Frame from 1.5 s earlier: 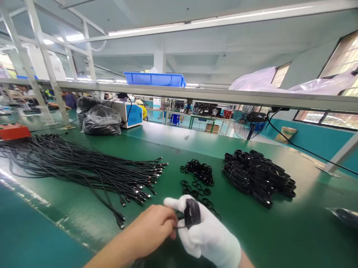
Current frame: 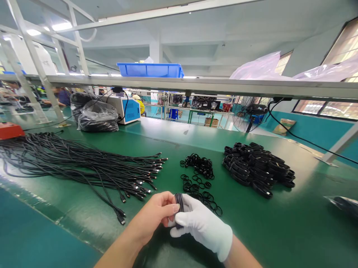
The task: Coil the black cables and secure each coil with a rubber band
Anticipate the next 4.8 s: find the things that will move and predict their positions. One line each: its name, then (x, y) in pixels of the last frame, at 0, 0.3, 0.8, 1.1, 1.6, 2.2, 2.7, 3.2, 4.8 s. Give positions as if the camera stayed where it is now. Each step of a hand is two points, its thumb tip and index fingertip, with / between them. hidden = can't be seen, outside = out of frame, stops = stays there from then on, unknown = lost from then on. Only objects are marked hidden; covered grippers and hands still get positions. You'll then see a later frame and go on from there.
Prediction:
black cable: (179, 208) (180, 209) (176, 212) (175, 209) (177, 208) (180, 196) (263, 171) hidden hidden
black rubber band: hidden hidden hidden hidden (177, 209) (180, 196) hidden hidden hidden
left hand: (181, 207)/(176, 209) (180, 210)/(174, 211) (168, 205)/(177, 202) (168, 202)/(175, 203) (169, 197)/(175, 189) (159, 183)/(161, 185) (165, 191)/(164, 191) (169, 195)/(168, 198) (176, 215)/(183, 214)
right hand: (174, 220)/(171, 207) (176, 219)/(170, 206) (173, 235)/(166, 209) (171, 231)/(166, 207) (182, 198)/(167, 206) (176, 210)/(180, 187) (259, 172)/(263, 172) (278, 172)/(281, 171) (176, 239)/(165, 255)

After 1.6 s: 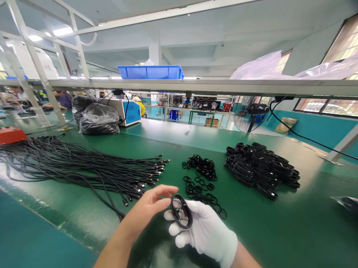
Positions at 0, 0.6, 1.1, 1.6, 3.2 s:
black cable: (181, 211) (183, 199) (267, 172) hidden hidden
black rubber band: (181, 212) (183, 199) hidden hidden hidden
left hand: (172, 200)/(178, 192) (162, 186)/(164, 187) (168, 193)/(167, 194) (172, 197)/(171, 200) (180, 218)/(187, 218)
right hand: (186, 201)/(170, 210) (180, 213)/(183, 189) (263, 172)/(267, 172) (283, 173)/(286, 171) (181, 244)/(170, 261)

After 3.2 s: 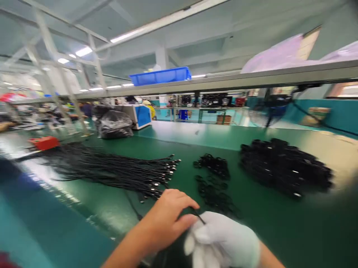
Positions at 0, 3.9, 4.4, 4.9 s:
black cable: (199, 217) (224, 206) (222, 203) (216, 212)
left hand: (194, 214)/(202, 213) (197, 190)/(194, 203) unknown
right hand: (197, 237)/(187, 252) (231, 202)/(208, 190) (220, 188)/(207, 182) (226, 206)/(204, 199)

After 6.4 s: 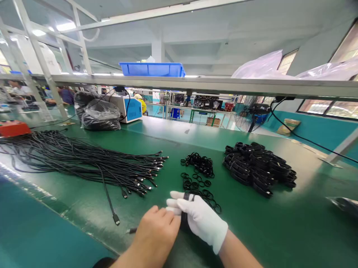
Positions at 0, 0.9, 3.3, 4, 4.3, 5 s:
black cable: (186, 209) (181, 228) (195, 235) (180, 224) (181, 222) (181, 213)
left hand: (172, 223)/(172, 230) (173, 215)/(172, 217) (187, 225)/(201, 219) (176, 210)/(189, 218) (174, 210)/(188, 217) (175, 211)/(177, 207)
right hand: (177, 200)/(172, 195) (178, 225)/(162, 238) (193, 249)/(176, 244) (178, 246)/(169, 195) (168, 246)/(161, 201) (170, 241)/(165, 231)

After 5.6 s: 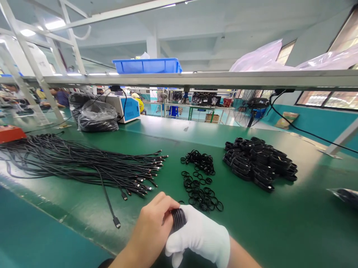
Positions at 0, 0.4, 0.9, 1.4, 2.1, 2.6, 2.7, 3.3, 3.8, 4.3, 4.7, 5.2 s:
black cable: (178, 220) (184, 215) (185, 213) (181, 222) (188, 217) (217, 189) (215, 190) (196, 197) (197, 200) (187, 215) (189, 208) (203, 206)
black rubber band: (181, 203) (181, 203) (181, 203) (181, 203) (181, 203) (181, 203) (184, 204) (190, 201) (184, 221) (193, 232) (181, 212) (189, 217)
left hand: (166, 215)/(179, 215) (168, 208)/(175, 203) (182, 234)/(186, 214) (172, 216)/(182, 217) (183, 212)/(192, 206) (174, 190)/(176, 194) (180, 207)/(181, 207) (189, 201)/(185, 212) (175, 214)/(179, 214) (186, 233)/(193, 211) (177, 206)/(181, 214) (181, 215)/(184, 221)
right hand: (166, 255)/(169, 244) (172, 221)/(168, 218) (176, 218)/(169, 213) (173, 253)/(173, 246) (180, 238)/(177, 239) (207, 179)/(205, 179) (207, 179)/(206, 180) (193, 203)/(195, 199) (189, 216)/(186, 199) (179, 233)/(185, 188) (186, 229)/(181, 212) (198, 237)/(189, 208)

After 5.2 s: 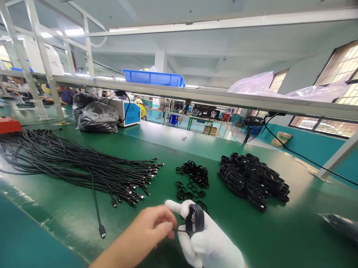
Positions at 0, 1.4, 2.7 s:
black cable: (195, 220) (177, 214) (172, 223)
left hand: (173, 227)/(175, 234) (177, 212)/(172, 215) (162, 216)/(173, 216)

